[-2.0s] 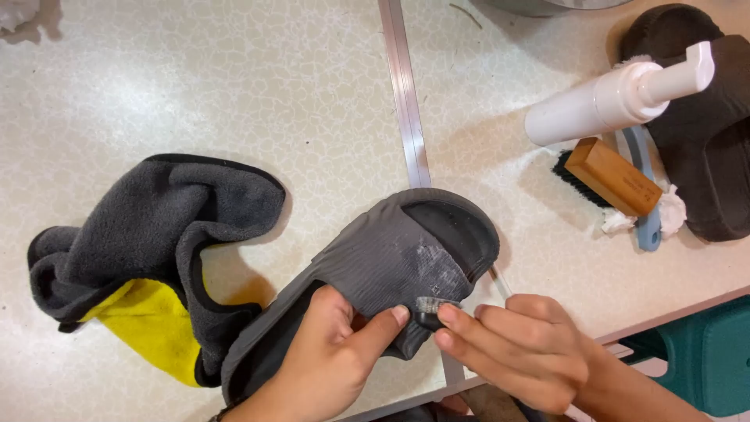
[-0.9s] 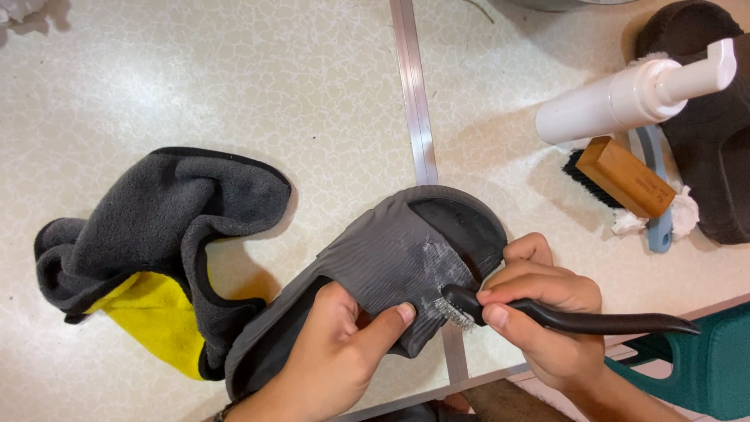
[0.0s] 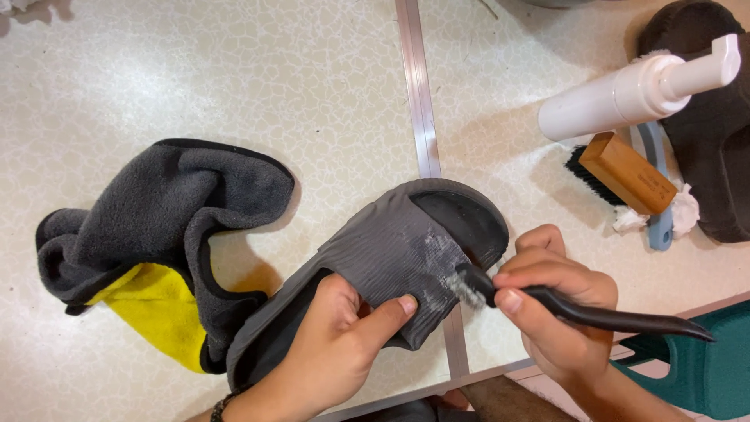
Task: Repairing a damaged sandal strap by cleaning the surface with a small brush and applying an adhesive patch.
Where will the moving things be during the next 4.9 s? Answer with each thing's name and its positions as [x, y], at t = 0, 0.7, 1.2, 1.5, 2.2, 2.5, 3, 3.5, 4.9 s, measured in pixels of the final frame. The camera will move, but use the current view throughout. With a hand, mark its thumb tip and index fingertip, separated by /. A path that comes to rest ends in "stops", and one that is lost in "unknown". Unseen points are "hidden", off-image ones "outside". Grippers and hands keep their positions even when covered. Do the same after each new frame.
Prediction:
small black long-handled brush: [568, 311] [527, 329] [504, 322] [506, 311] [521, 313] [509, 315] [510, 310] [470, 283] [500, 310]
left hand: [414, 291]/[421, 289] [416, 290]/[431, 261] [417, 293]/[430, 275] [415, 295]/[428, 272] [412, 291]/[422, 287] [411, 291]/[414, 296] [416, 292]/[416, 303] [416, 296]/[421, 305] [413, 294]/[402, 319]
right hand: [498, 291]/[497, 276] [498, 376]/[502, 284] [507, 334]/[490, 313] [501, 324]/[489, 278] [501, 312]/[479, 275] [511, 326]/[484, 286] [502, 318]/[473, 273] [483, 292]/[454, 246] [498, 321]/[468, 277]

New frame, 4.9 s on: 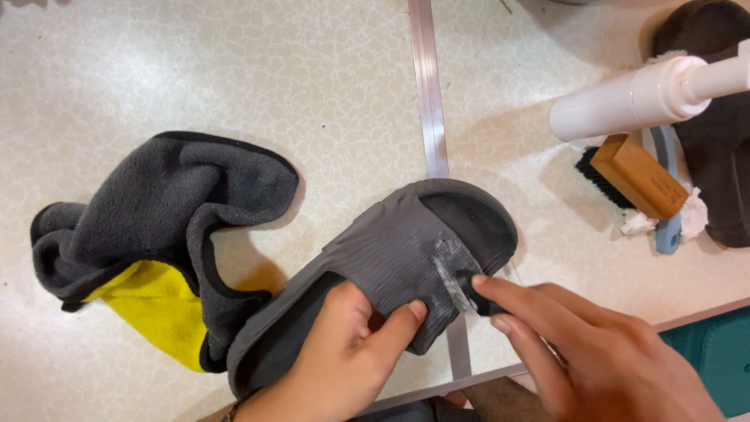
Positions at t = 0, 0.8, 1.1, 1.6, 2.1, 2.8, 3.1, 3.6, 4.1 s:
small black long-handled brush: [510, 316] [507, 314] [559, 318] [534, 228] [515, 219] [526, 224] [526, 245] [510, 251] [507, 233]
left hand: [423, 299]/[411, 324] [424, 299]/[428, 298] [428, 302]/[424, 304] [423, 301]/[404, 315] [423, 299]/[381, 318] [421, 298]/[379, 319] [425, 300]/[364, 323] [423, 303]/[392, 326] [422, 298]/[400, 321]
right hand: [507, 328]/[477, 282] [503, 330]/[475, 282] [532, 332]/[515, 277] [483, 284]/[496, 296] [476, 288]/[479, 290] [487, 299]/[461, 288] [491, 317]/[465, 302] [486, 329]/[469, 319] [485, 302]/[466, 304]

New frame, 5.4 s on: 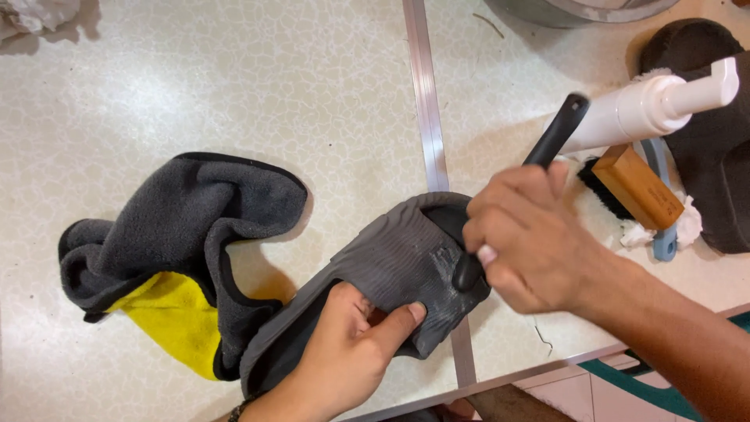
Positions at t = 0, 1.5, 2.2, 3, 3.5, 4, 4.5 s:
small black long-handled brush: [519, 188] [510, 223] [507, 229] [530, 187] [532, 189] [533, 195] [523, 209]
left hand: [425, 301]/[423, 309] [425, 305]/[397, 327] [425, 308]/[387, 328] [427, 304]/[432, 292] [426, 300]/[421, 306] [427, 302]/[430, 296] [425, 301]/[406, 318]
right hand: [498, 256]/[485, 248] [492, 311]/[477, 297] [486, 307]/[466, 298] [507, 247]/[486, 242] [509, 254]/[491, 251] [505, 255]/[486, 254] [498, 273]/[478, 277]

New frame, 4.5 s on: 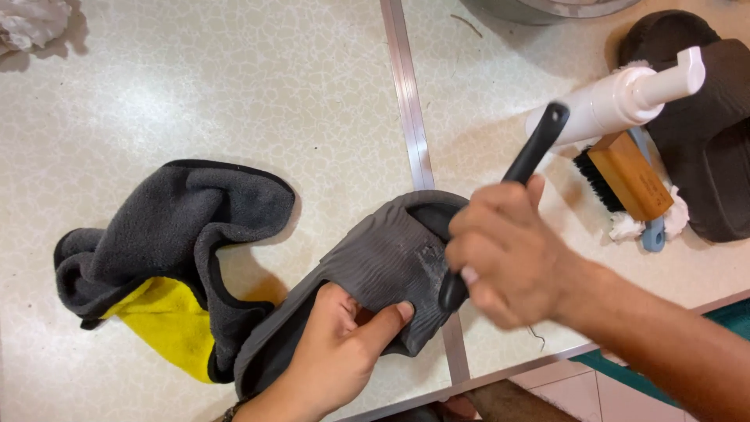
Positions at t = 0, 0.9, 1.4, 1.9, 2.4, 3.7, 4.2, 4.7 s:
small black long-handled brush: [499, 205] [511, 197] [520, 224] [515, 236] [509, 237] [509, 227] [491, 241] [486, 242]
left hand: [411, 300]/[391, 317] [412, 303]/[409, 306] [411, 301]/[407, 306] [413, 302]/[410, 304] [414, 303]/[390, 324] [415, 306]/[404, 316] [414, 307]/[393, 325] [413, 309]/[392, 326]
right hand: [477, 269]/[460, 274] [487, 259]/[472, 261] [483, 270]/[470, 274] [489, 274]/[466, 292] [485, 285]/[463, 291] [483, 271]/[465, 282] [469, 299]/[451, 296] [462, 294]/[442, 298]

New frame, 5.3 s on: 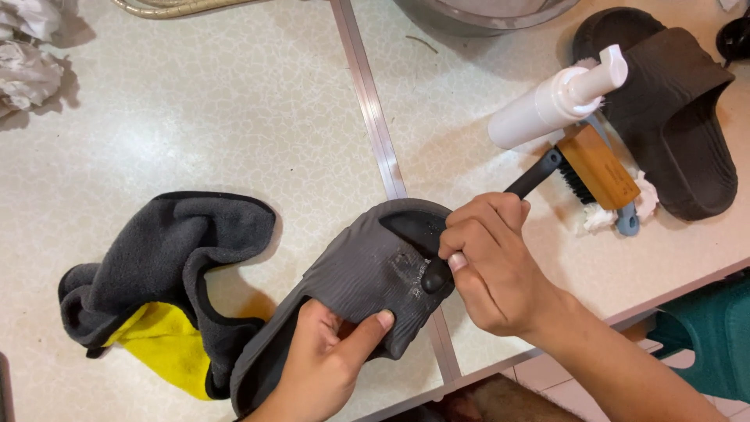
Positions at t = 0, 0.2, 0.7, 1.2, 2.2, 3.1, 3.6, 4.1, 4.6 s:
small black long-handled brush: [492, 215] [520, 221] [479, 269] [534, 215] [505, 209] stops
small crumpled white tissue: [598, 218] [598, 218] [598, 218] [598, 218] [548, 254] [438, 331] [409, 302] [464, 224] [549, 180]
left hand: [390, 308]/[400, 294] [388, 311]/[391, 273] [393, 314]/[399, 267] [372, 333]/[368, 272] [361, 333]/[360, 277] [363, 327]/[387, 279] [361, 323]/[388, 273] [366, 326]/[382, 276] [383, 360]/[359, 294]
right hand: [466, 255]/[448, 257] [495, 238]/[487, 229] [466, 284]/[454, 266] [525, 213]/[519, 190] [515, 280]/[538, 239] [449, 342]/[428, 329] [427, 316]/[406, 298] [482, 239]/[461, 226] [440, 287]/[433, 256]

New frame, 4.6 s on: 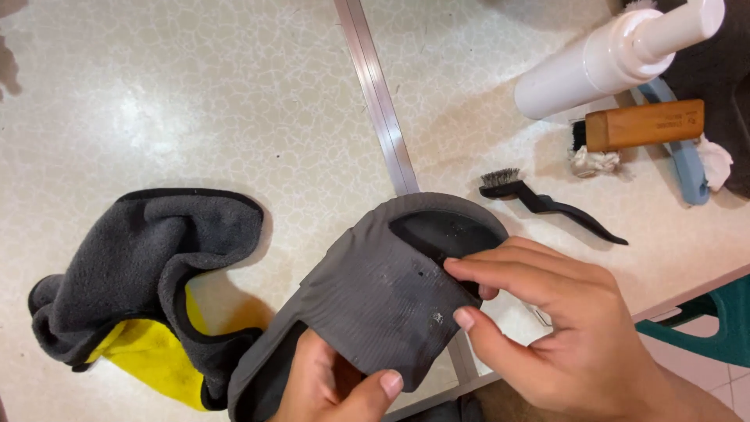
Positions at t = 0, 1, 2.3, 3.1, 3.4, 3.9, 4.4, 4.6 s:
left hand: [391, 380]/[363, 300] [404, 378]/[377, 298] [412, 378]/[400, 302] [416, 378]/[401, 296] stops
right hand: [458, 304]/[449, 266] [443, 304]/[448, 274] [458, 310]/[455, 279] stops

